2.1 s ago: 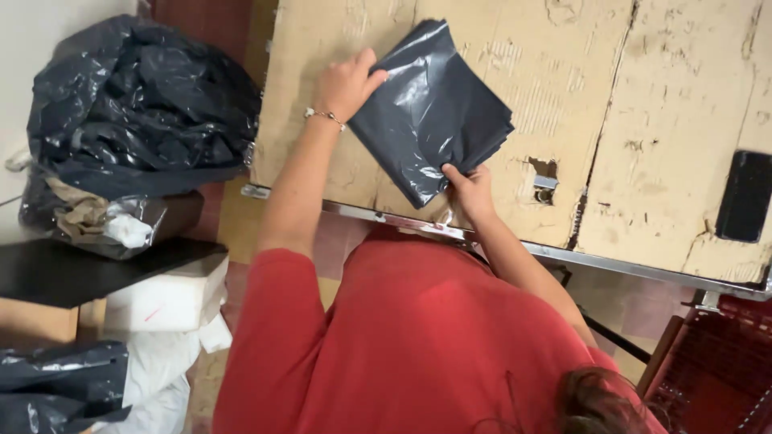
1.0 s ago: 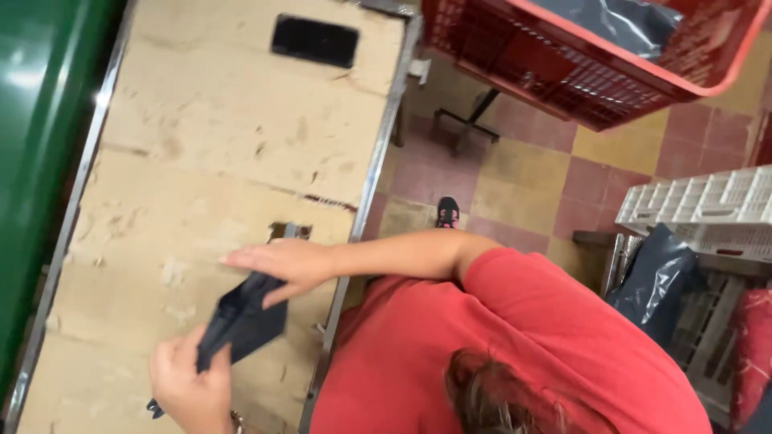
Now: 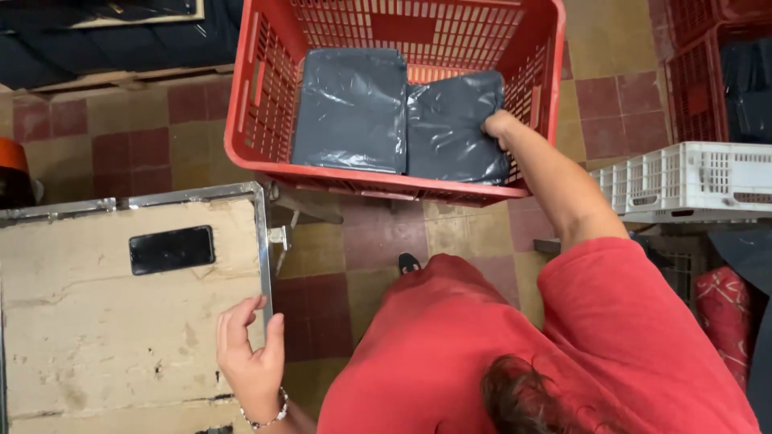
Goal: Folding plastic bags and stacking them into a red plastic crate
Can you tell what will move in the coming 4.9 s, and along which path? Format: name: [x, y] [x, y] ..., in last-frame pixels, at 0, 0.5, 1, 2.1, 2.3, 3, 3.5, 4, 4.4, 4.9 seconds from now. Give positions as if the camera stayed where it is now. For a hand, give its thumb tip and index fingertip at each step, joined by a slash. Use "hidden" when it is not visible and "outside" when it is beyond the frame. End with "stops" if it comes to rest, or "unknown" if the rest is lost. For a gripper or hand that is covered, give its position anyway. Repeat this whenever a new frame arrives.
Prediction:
left hand: [275, 314]/[259, 301] [256, 329]/[242, 320] [255, 339]/[245, 329] outside outside outside outside outside outside outside
right hand: [478, 126]/[479, 120] [493, 127]/[498, 122] [437, 175]/[418, 122] outside [122, 425]/[118, 421] outside [36, 377]/[52, 368] outside outside outside

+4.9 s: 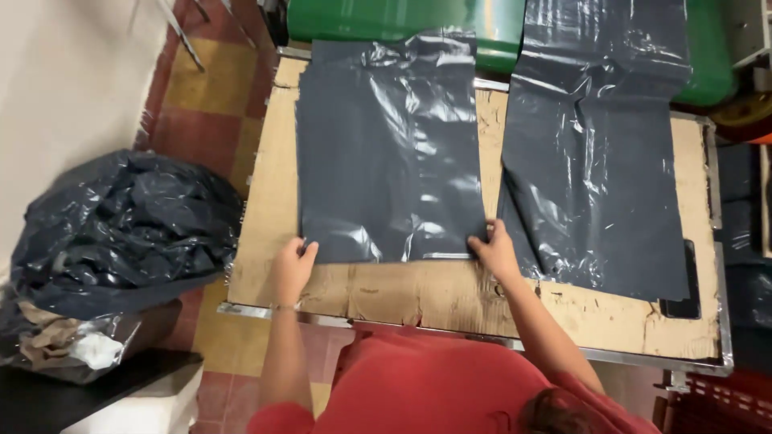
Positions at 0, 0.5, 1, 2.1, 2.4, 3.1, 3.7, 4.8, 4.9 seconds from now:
black plastic bag: [390, 151] [384, 176] [387, 175] [393, 233] [388, 237] [409, 249] [448, 259] [362, 245] [362, 245]
black plastic bag: [597, 145] [597, 145] [597, 145] [597, 145] [597, 145] [597, 145] [597, 145] [615, 191] [617, 193]
left hand: [316, 248]/[308, 253] [409, 208]/[396, 176] [405, 194]/[395, 176] [311, 259]/[320, 242] [299, 262]/[307, 264] [375, 337]/[370, 331] [405, 237]/[391, 234] [549, 214]/[568, 190] [548, 224]/[559, 202]
right hand: [466, 240]/[483, 223] [463, 135]/[479, 133] [444, 110]/[453, 102] [483, 261]/[475, 236] [482, 261]/[477, 262] [384, 331]/[376, 303] [471, 308]/[460, 310] [656, 217]/[689, 203] [663, 216]/[692, 202]

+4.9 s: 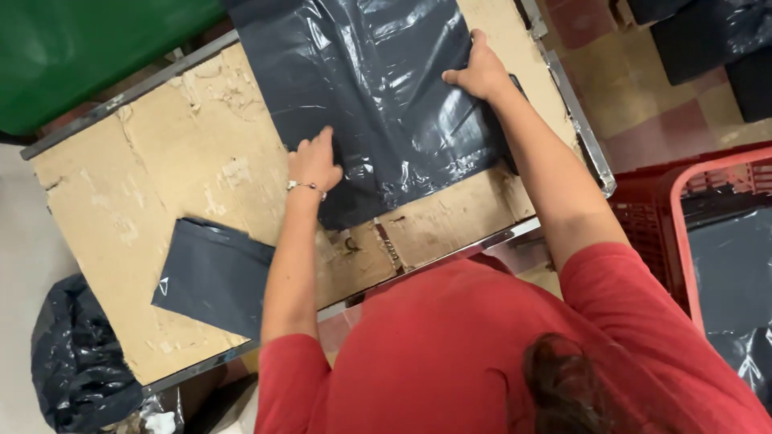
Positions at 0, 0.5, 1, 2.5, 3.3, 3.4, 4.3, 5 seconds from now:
black plastic bag: [368, 90] [371, 107] [375, 121] [354, 196] [340, 132] [349, 116] [333, 109] [361, 180]
left hand: [330, 164]/[328, 135] [363, 181]/[370, 185] [368, 195]/[380, 198] [310, 288]/[315, 283] [195, 105]/[219, 109] [256, 117]/[254, 129] [326, 116]/[325, 113] [297, 183]/[267, 176]
right hand: [444, 73]/[472, 32] [443, 83]/[464, 23] [459, 109]/[454, 98] [508, 175]/[489, 155] [412, 22]/[414, 19] [401, 19]/[413, 17] [379, 6]/outside [477, 185]/[456, 166]

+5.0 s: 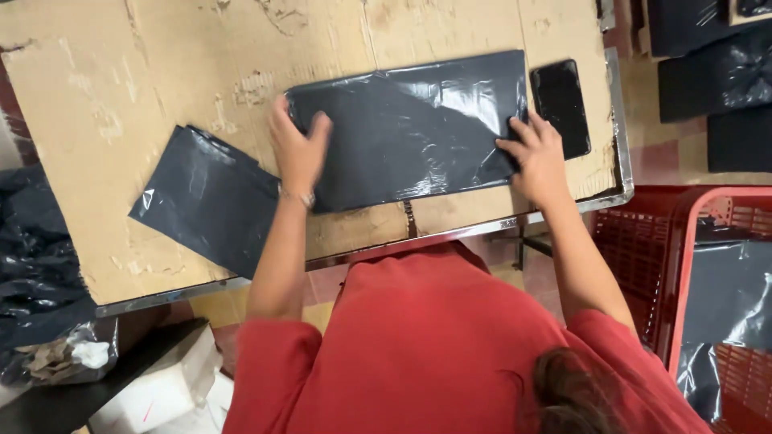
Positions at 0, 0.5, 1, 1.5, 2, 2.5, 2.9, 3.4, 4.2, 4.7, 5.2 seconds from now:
black plastic bag: [207, 200] [207, 200] [207, 200] [207, 200] [207, 200] [244, 195] [241, 176] [307, 266] [637, 349] [633, 348] hidden
black plastic bag: [408, 130] [437, 144] [475, 144] [497, 171] [209, 198] [204, 201] [214, 181] [320, 292] [664, 368] [657, 366] [684, 374]
left hand: [328, 119]/[295, 102] [434, 219]/[429, 219] [428, 124]/[411, 131] [431, 174]/[430, 162] [151, 176]/[132, 175] [182, 175]/[147, 157] [187, 159]/[159, 141] [286, 313]/[288, 295] [477, 290]/[482, 284] [465, 288]/[468, 281] [380, 281]/[382, 273]
right hand: [514, 166]/[499, 142] [410, 228]/[409, 202] [494, 194]/[476, 193] [470, 196]/[471, 189] [260, 232]/[264, 227] [242, 240]/[252, 217] [208, 284]/[197, 249] [370, 281]/[359, 256] [654, 385]/[655, 384] [640, 384]/[642, 394] [679, 403]/outside

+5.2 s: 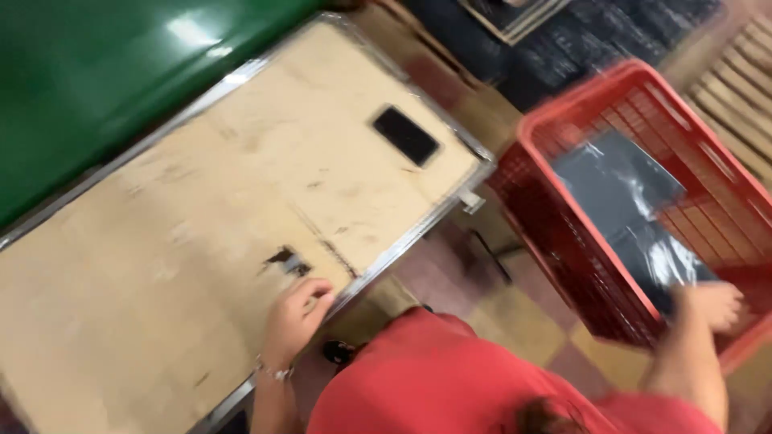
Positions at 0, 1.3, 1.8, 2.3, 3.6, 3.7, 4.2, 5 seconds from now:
black plastic bag: hidden outside outside [10, 362] [94, 306] [108, 300] [117, 295] [140, 345]
black plastic bag: hidden [154, 4] [191, 91] [333, 94] stops
left hand: [327, 298]/[328, 293] outside/[37, 215] [113, 350]/[85, 344] outside [130, 324]/[87, 314] [148, 302]/[107, 285] [145, 286]/[126, 274] [65, 393]/[31, 395]
right hand: [679, 289]/[737, 296] [225, 58]/[231, 82] [290, 213]/[272, 231] [218, 306]/[219, 302] [179, 230]/[197, 210] [151, 203]/[171, 181] [118, 192]/[123, 176] [248, 294]/[227, 299]

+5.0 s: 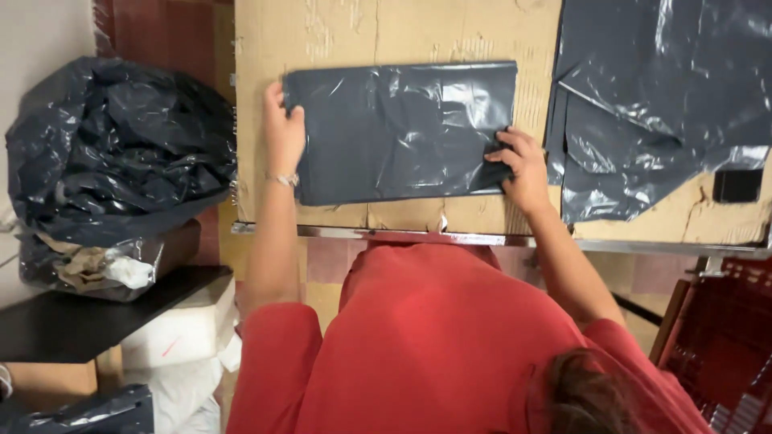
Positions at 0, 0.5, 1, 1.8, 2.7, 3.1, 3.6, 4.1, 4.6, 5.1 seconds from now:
black plastic bag: [404, 133] [415, 151] [458, 151] [380, 134] stops
black plastic bag: [661, 96] [661, 96] [661, 96] [660, 86] outside outside outside [673, 28] [686, 27] [711, 45]
left hand: [301, 107]/[276, 82] [377, 240]/[370, 237] [385, 116]/[384, 121] [573, 101]/[601, 75] [650, 197]/[647, 157] [563, 169]/[592, 149] [742, 433]/[734, 427] outside [604, 28]/outside [575, 42]/[586, 24]
right hand: [498, 168]/[488, 159] [378, 229]/[374, 200] [491, 189]/[479, 188] [754, 96]/[749, 105] [751, 96]/[760, 74] outside outside [765, 3]/[768, 6] outside outside

